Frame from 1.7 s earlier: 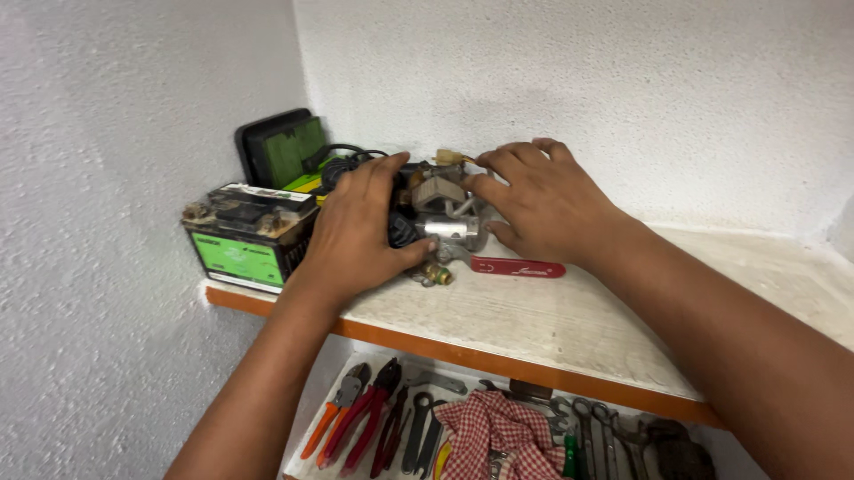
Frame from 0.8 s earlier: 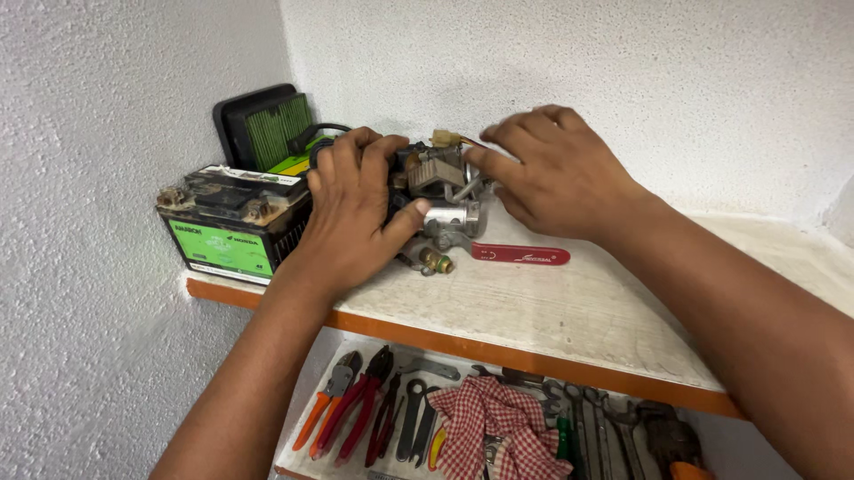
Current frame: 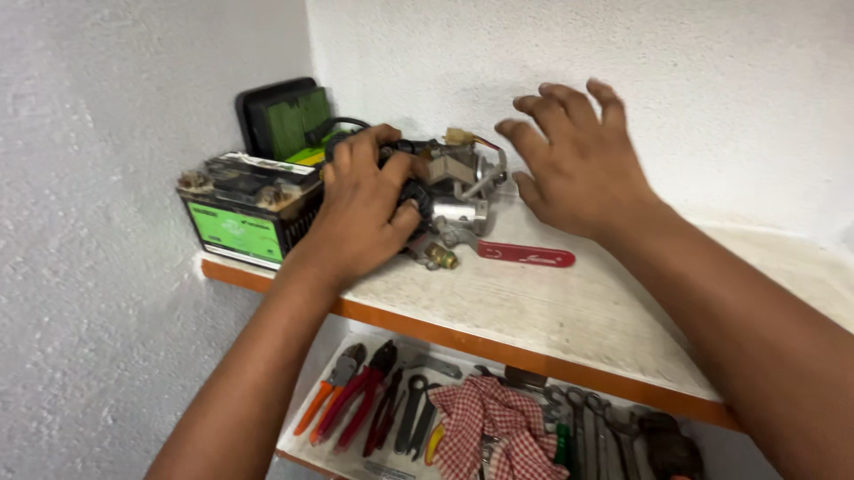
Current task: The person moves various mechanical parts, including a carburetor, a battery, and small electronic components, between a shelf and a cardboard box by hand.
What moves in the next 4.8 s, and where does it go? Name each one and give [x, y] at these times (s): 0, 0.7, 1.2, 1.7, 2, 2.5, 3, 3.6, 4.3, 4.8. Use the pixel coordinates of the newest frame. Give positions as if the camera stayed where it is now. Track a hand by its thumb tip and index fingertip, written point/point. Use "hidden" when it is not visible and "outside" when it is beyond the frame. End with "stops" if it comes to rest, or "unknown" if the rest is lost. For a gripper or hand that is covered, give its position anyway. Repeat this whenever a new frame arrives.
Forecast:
small grey metal regulator module with wire: [451, 168] [451, 168] [451, 168] [451, 168] [440, 177] [455, 172] [472, 167] [500, 157] [537, 143] [555, 253]
round black LED lamp with cable: [414, 204] [414, 204] [414, 204] [414, 204] [410, 215] [412, 203] [412, 190] [427, 196] [426, 212] [425, 219]
left hand: [410, 213]/[415, 174] [432, 242]/[422, 160] [429, 238]/[418, 154] [410, 240]/[419, 177] [399, 219]/[415, 186] [396, 212]/[409, 165] [401, 196]/[398, 153] [420, 194]/[409, 159] [420, 214]/[414, 171] [434, 241]/[426, 172]
right hand: [521, 169]/[506, 120] [468, 216]/[440, 174] [471, 229]/[459, 160] [474, 228]/[462, 151] [472, 209]/[459, 169] [492, 183]/[487, 178] [515, 158]/[506, 158] [483, 184]/[477, 192] [564, 107]/[575, 130] [607, 206]/[610, 233]

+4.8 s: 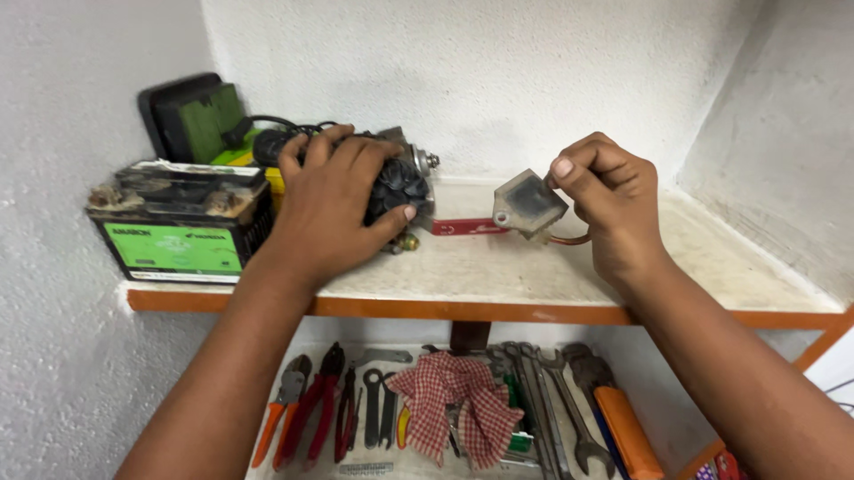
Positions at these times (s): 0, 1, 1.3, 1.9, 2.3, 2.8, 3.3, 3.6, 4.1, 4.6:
small grey metal regulator module with wire: [528, 204] [795, 412] outside outside outside hidden hidden hidden hidden hidden
round black LED lamp with cable: [396, 195] [468, 243] [468, 243] [468, 243] [468, 243] [468, 243] [468, 243] [468, 243] [468, 243] [463, 237]
left hand: [409, 214]/[391, 150] [609, 323]/[626, 270] [770, 473]/[795, 448] outside/[769, 464] [738, 479]/[758, 461] outside/[768, 468] outside [704, 434]/[746, 417] [480, 145]/[485, 109] [427, 142]/[433, 133]
right hand: [559, 163]/[561, 184] [847, 399]/[834, 412] outside outside outside outside outside/[805, 475] [811, 427]/[772, 419] [497, 202]/[491, 185] [490, 237]/[448, 176]

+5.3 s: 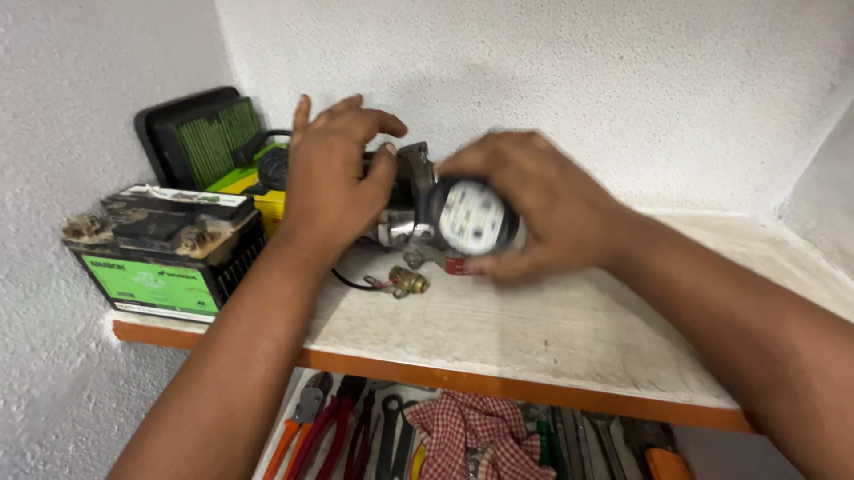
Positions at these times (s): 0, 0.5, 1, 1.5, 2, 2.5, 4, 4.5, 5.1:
round black LED lamp with cable: [472, 217] [538, 101] [484, 159] [453, 210] [525, 157] [496, 210] [527, 219] [844, 398] outside
left hand: [385, 151]/[398, 133] [417, 153]/[416, 157] [453, 188]/[444, 175] [442, 178]/[429, 165] [385, 130]/[397, 120] [438, 183]/[430, 167] [460, 208]/[452, 161] [440, 180]/[443, 172] outside
right hand: [465, 265]/[443, 173] [503, 145]/[554, 51] [471, 213]/[485, 122] [448, 277]/[437, 216] [508, 213]/[527, 150] [487, 255]/[497, 196] [515, 286]/[534, 177] [779, 468]/outside outside

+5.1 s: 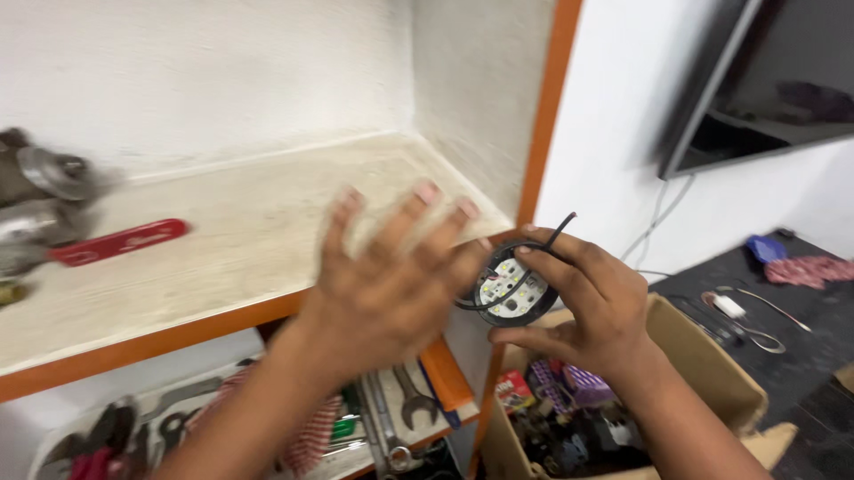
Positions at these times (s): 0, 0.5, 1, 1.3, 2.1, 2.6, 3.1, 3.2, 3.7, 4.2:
round black LED lamp with cable: [514, 284] [618, 301] [542, 368] [534, 393] [529, 393] [531, 391] hidden hidden hidden hidden
left hand: [453, 279]/[471, 239] [571, 385]/[590, 345] [541, 434]/[522, 385] [542, 430]/[522, 382] [534, 426]/[519, 380] [535, 425]/[519, 378] [550, 430]/[539, 371] [559, 417]/[563, 365] [499, 362]/[544, 347] [59, 184]/outside
right hand: [489, 329]/[524, 250] [599, 326]/[628, 284] [534, 378]/[553, 352] [525, 398]/[546, 368] [524, 407]/[535, 368] [534, 404]/[536, 366] [573, 379]/[574, 370] [580, 377]/[574, 365] [553, 339]/[509, 291] [107, 220]/[40, 159]

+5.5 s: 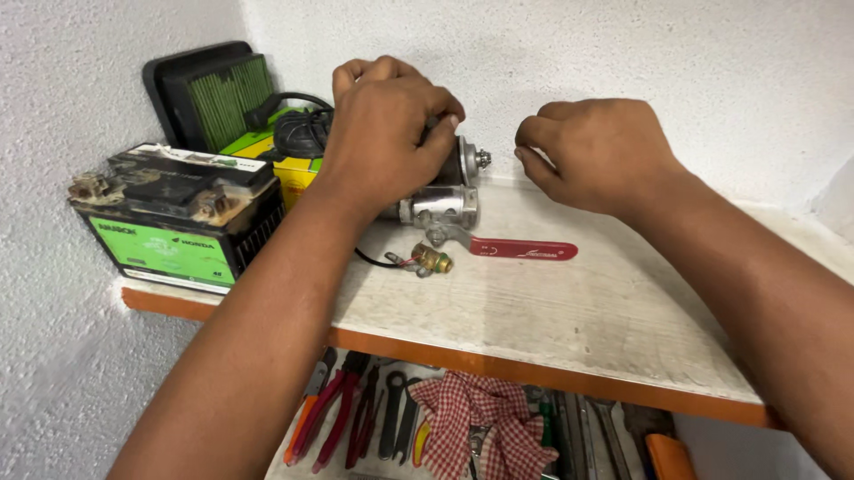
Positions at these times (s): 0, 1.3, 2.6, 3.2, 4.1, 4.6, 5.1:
left hand: [450, 123]/[454, 119] [432, 118]/[435, 112] [423, 157]/[391, 78] [413, 131]/[369, 65] [450, 99]/[445, 88] [302, 136]/[226, 49] [200, 99]/[218, 149]
right hand: [527, 153]/[537, 145] [520, 154]/[532, 150] [547, 119]/[557, 115] [520, 149]/[519, 121] [451, 193]/[481, 194] [490, 161]/[499, 153] [489, 159]/[492, 148]

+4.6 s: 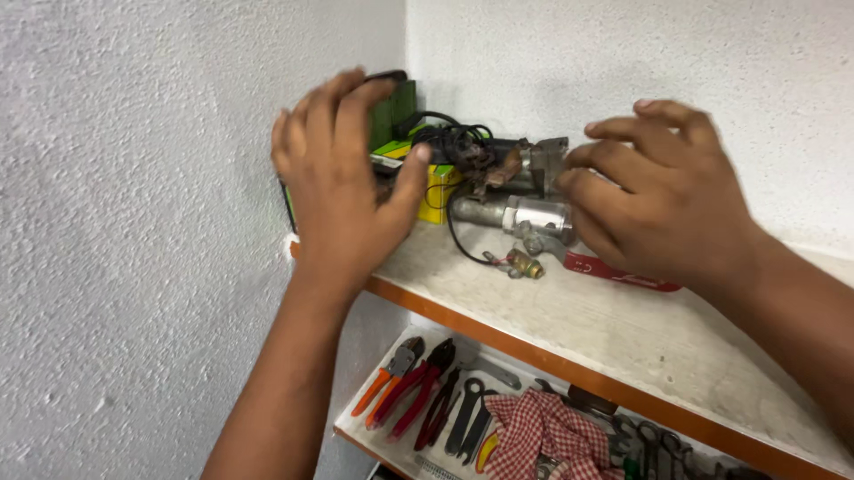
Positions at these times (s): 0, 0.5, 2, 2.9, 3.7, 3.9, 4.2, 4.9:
black battery with green label: [334, 197] [334, 197] [322, 211] [316, 212] [565, 272] outside outside outside
left hand: [424, 153]/[388, 91] [363, 122]/[363, 157] [367, 201]/[344, 154] [329, 220]/[334, 165] [449, 187]/[557, 151] [702, 283]/outside unknown
right hand: [568, 190]/[578, 185] [572, 190]/[577, 181] [568, 186]/[581, 194] [581, 176]/[594, 186] [531, 311]/[720, 192] [652, 378]/outside outside outside

